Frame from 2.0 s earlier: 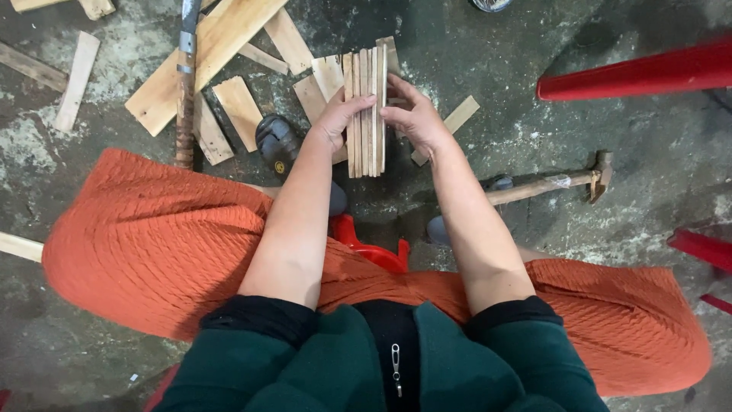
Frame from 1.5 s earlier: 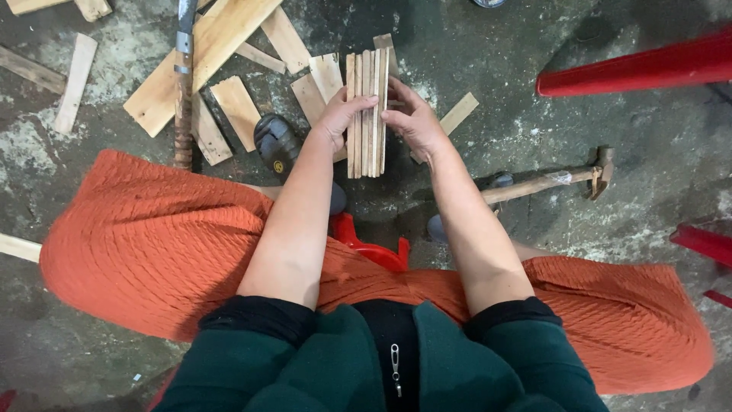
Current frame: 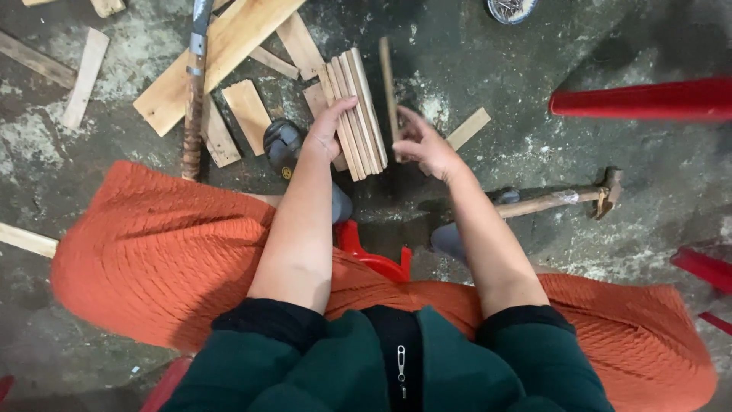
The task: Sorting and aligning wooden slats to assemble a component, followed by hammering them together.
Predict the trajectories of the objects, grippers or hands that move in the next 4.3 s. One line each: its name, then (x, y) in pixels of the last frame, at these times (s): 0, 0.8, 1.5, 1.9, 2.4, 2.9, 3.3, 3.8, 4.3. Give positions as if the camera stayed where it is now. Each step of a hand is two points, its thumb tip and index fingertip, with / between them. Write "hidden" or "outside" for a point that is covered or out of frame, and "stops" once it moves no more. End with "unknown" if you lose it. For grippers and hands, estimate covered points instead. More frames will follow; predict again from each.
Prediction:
bundle of wooden slats: (353, 114) (358, 118) (365, 118) (369, 116) (367, 116) (362, 121) (372, 119) (374, 116) (378, 115)
dark grey-brown wooden slat: (391, 100) (378, 114) (387, 112) (393, 111) (394, 110) (406, 108) (396, 112) (396, 109) (402, 108)
left hand: (362, 100)/(352, 94) (369, 104)/(357, 94) (371, 106)/(359, 95) (373, 109)/(361, 93) (371, 111)/(356, 97) (372, 114)/(356, 102) (376, 114)/(360, 101) (376, 111)/(364, 99) (379, 111)/(368, 99)
right hand: (391, 143)/(401, 106) (382, 163)/(386, 117) (377, 153)/(393, 115) (380, 152)/(395, 114) (383, 152)/(401, 113) (390, 147)/(413, 110) (387, 150)/(400, 117) (375, 158)/(397, 118) (377, 159)/(403, 117)

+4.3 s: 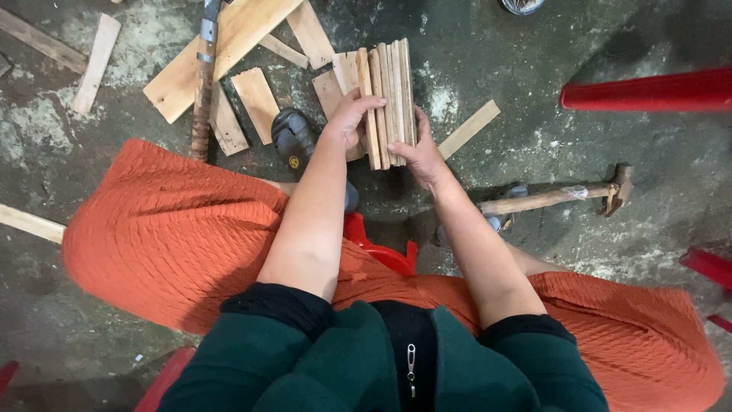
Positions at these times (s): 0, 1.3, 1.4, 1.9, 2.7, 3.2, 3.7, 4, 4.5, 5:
bundle of wooden slats: (387, 105) (364, 104) (358, 107) (344, 104) (350, 104) stops
dark grey-brown wooden slat: (411, 97) (415, 99) (418, 98) (426, 99) (435, 90) (457, 92) (454, 93) (457, 92) (454, 92) (451, 90)
light wooden slat with yellow stain: hidden hidden (343, 93) (327, 95) (337, 100) stops
left hand: (387, 102)/(376, 90) (375, 97)/(361, 85) (369, 99)/(350, 86) (342, 102)/(315, 89) (352, 109)/(318, 86) (351, 110)/(319, 84) (353, 109)/(320, 84) (352, 109)/(319, 85) (359, 114)/(320, 85) (361, 117)/(318, 83)
right hand: (384, 149)/(412, 108) (394, 145)/(417, 107) (396, 144)/(422, 105) (406, 147)/(434, 100) (412, 136)/(444, 95) (426, 135)/(466, 100) (431, 135)/(465, 98) (436, 135)/(468, 96) (432, 135)/(467, 98) (425, 133)/(462, 95)

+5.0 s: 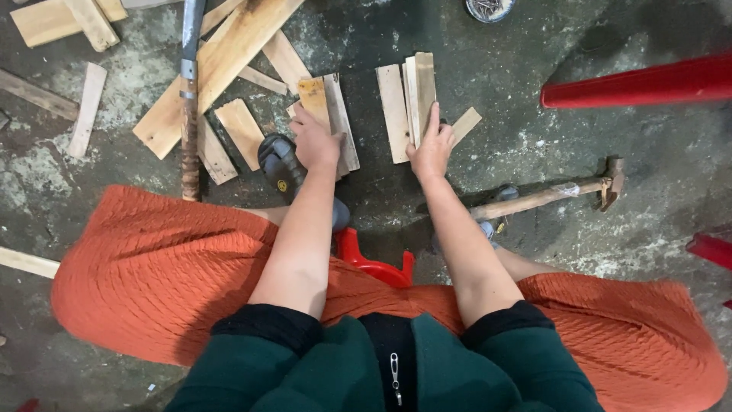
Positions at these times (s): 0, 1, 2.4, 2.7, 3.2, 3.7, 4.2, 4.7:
bundle of wooden slats: (329, 125) (373, 124) (364, 106) (328, 118) (342, 132) (339, 132) (343, 132) (337, 140)
dark grey-brown wooden slat: (427, 101) (403, 110) stops
light wooden slat with yellow stain: (317, 124) (364, 122) (362, 95) (326, 107) (338, 119) (333, 119) (334, 119) hidden
left hand: (341, 136)/(295, 107) (382, 141)/(380, 106) (389, 130)/(370, 99) (358, 143)/(339, 110) (369, 154)/(347, 123) (362, 154)/(344, 123) (357, 138)/(343, 110) (363, 112)/(353, 94)
right hand: (408, 144)/(439, 104) (376, 115)/(394, 79) (415, 90)/(416, 55) (380, 102)/(381, 81) (384, 115)/(390, 84) (392, 108)/(386, 93) (391, 103)/(386, 95) (385, 115)/(381, 104)

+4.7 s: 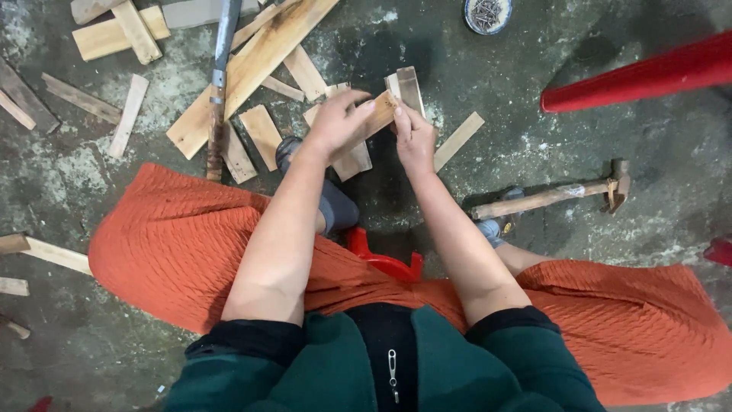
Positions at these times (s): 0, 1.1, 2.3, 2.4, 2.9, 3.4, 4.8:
bundle of wooden slats: (352, 130) (342, 133) (342, 122) (342, 121) (340, 117) (341, 117) (337, 128)
left hand: (377, 103)/(368, 91) (373, 107)/(370, 105) (378, 103)/(383, 78) (380, 100)/(387, 85) (384, 95)/(392, 84) (385, 99)/(396, 85) (388, 106)/(389, 86)
right hand: (396, 106)/(393, 97) (388, 119)/(382, 106) (389, 109)/(385, 97) (395, 104)/(393, 94) (485, 7)/outside (476, 2)/outside (398, 97)/(392, 101)

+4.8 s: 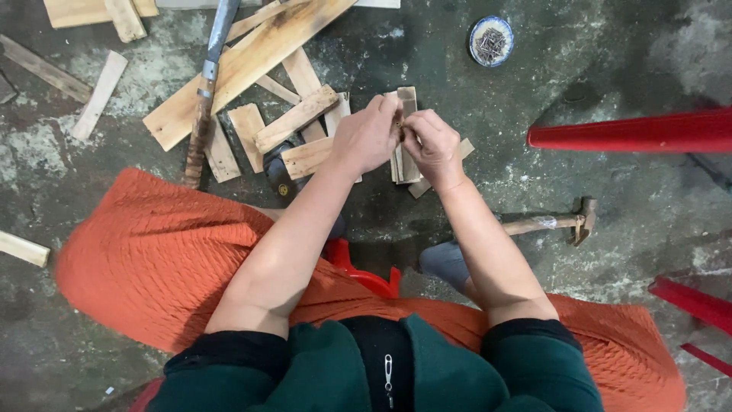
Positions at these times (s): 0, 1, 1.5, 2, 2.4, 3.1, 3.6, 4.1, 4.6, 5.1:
bundle of wooden slats: (341, 147) (349, 156) (350, 156) (348, 154) (351, 155) (349, 155) (349, 153) (350, 152) (350, 153) (357, 149)
claw hammer with wooden handle: (531, 224) (531, 224) (531, 224) (525, 209) (484, 226) (468, 169) (466, 169) (460, 167) stops
left hand: (396, 132)/(399, 112) (403, 134)/(398, 130) (402, 132)/(397, 127) (403, 129)/(399, 126) (407, 128)/(403, 128) (404, 126)/(401, 125) (403, 129)/(398, 127) (403, 129)/(395, 129) (388, 130)/(394, 123) (388, 130)/(388, 124)
right hand: (407, 125)/(401, 128) (410, 131)/(413, 136) (513, 196)/(556, 203) (514, 198)/(525, 202) (470, 235)/(490, 215) (462, 194)/(478, 169) (460, 207)/(472, 185) (457, 199)/(470, 178) stops

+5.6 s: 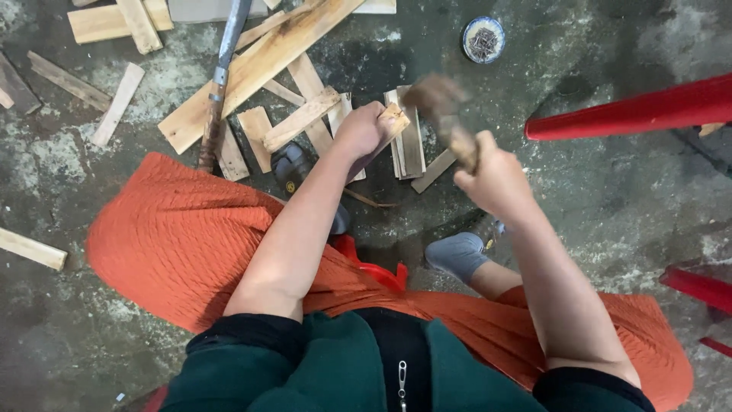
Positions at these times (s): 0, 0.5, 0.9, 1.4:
claw hammer with wooden handle: (459, 140) (454, 146) (489, 125) (468, 132)
right hand: (457, 177)/(471, 155) (458, 176)/(471, 155) (474, 170)/(491, 147) (462, 176)/(477, 159)

